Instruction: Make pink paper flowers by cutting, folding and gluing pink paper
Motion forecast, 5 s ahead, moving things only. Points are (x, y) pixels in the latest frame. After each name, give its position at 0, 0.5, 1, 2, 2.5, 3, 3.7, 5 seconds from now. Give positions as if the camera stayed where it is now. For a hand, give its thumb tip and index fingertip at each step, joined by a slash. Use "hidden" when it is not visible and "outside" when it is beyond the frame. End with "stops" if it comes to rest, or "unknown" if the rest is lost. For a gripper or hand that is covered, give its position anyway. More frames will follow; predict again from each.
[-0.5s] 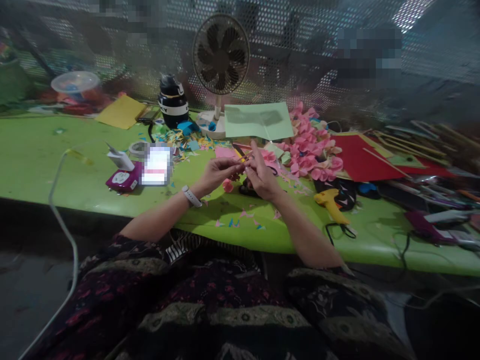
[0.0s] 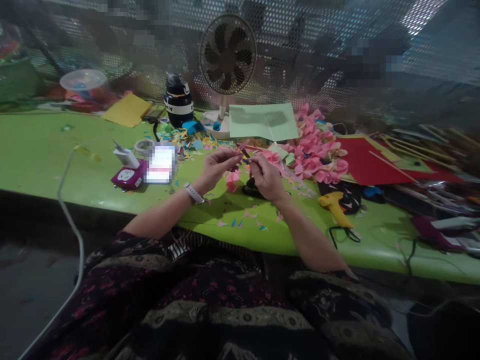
right hand: (250, 163)/(245, 163) (249, 165)/(243, 166) (248, 164)/(243, 166) (247, 165)/(242, 167) (245, 166)/(241, 165) (246, 165)/(242, 163) (240, 169)/(238, 163) (242, 168)/(239, 163)

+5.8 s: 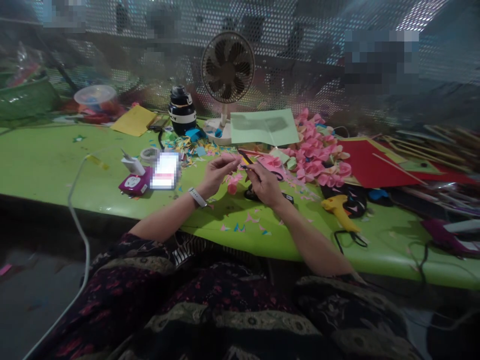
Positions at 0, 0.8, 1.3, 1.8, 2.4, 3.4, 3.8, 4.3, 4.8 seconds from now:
small pink paper petal: (239, 162) (240, 161) (235, 157) (231, 155) (238, 163) (245, 172) (238, 181) hidden hidden
left hand: (239, 162)/(237, 164) (242, 163)/(237, 165) (237, 157)/(232, 159) (232, 153)/(228, 155) (238, 159)/(234, 164) (245, 165)/(244, 170) (244, 184)/(243, 180) (237, 192)/(241, 188) (237, 189)/(238, 190)
right hand: (246, 171)/(241, 169) (243, 174)/(240, 170) (242, 176)/(241, 172) (243, 178)/(243, 175) (248, 174)/(251, 165) (251, 166)/(256, 168) (252, 164)/(258, 166) (247, 168)/(253, 171) (248, 169)/(252, 172)

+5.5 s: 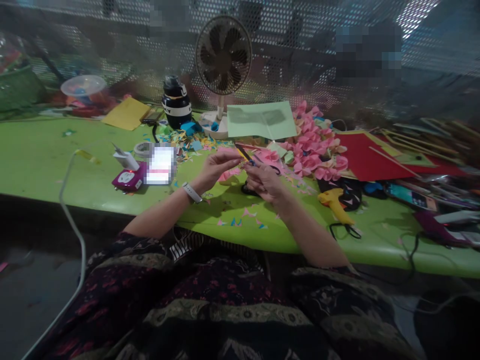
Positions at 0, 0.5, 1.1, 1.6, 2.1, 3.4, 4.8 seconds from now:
left hand: (243, 162)/(241, 159) (244, 167)/(245, 167) (244, 167)/(246, 168) (243, 163)/(243, 164) stops
right hand: (241, 165)/(246, 167) (248, 156)/(257, 162) (250, 157)/(257, 162) (257, 151)/(255, 161) (245, 163)/(247, 174) stops

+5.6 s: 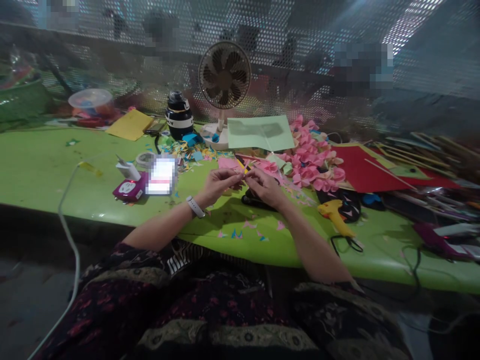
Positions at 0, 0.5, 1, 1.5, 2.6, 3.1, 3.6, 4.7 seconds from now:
small pink paper petal: (243, 175) (239, 171) stops
left hand: (244, 176)/(241, 180) (240, 169)/(236, 175) (239, 168)/(234, 174) (240, 170)/(236, 172) (237, 170)/(231, 177) (237, 168)/(233, 170) (237, 168)/(235, 168) (239, 168)/(231, 174)

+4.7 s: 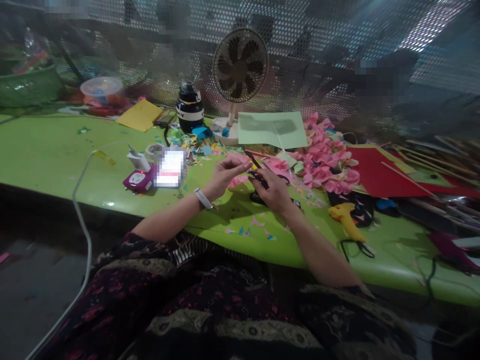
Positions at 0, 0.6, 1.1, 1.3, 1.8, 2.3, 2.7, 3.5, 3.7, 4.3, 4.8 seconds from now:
small pink paper petal: (250, 165) (249, 163) (249, 164) (250, 163) (249, 162) (249, 163) (250, 165) (250, 166) (248, 162) (237, 154) (249, 169)
left hand: (251, 165)/(242, 170) (250, 164)/(248, 165) (250, 164)/(245, 168) (250, 164)/(246, 166) (249, 164)/(247, 165) (250, 164)/(248, 162) (250, 166)/(247, 167) (252, 168)/(247, 170) (249, 162)/(245, 163) (239, 151)/(237, 154) (248, 163)/(248, 173)
right hand: (251, 179)/(249, 172) (253, 177)/(250, 171) (253, 177)/(251, 170) (255, 176)/(252, 170) (255, 176)/(252, 170) (255, 176)/(252, 170) (254, 176)/(254, 169) (255, 176)/(250, 172) (255, 175)/(251, 171) (258, 172)/(255, 170) (262, 170)/(262, 169)

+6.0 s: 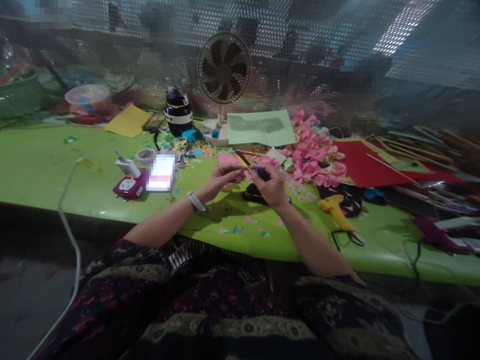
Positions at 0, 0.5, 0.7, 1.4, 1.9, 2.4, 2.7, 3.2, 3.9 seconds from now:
small pink paper petal: (245, 172) (246, 171) (246, 171) (235, 162) (236, 165) stops
left hand: (243, 172)/(245, 170) (246, 174)/(245, 173) (246, 175)/(246, 173) (234, 158)/(235, 157) (234, 161)/(237, 161) (235, 160)/(237, 161) (237, 160)/(237, 161) stops
right hand: (250, 171)/(248, 170) (249, 171)/(247, 170) (248, 171)/(247, 170) (250, 166)/(251, 177) stops

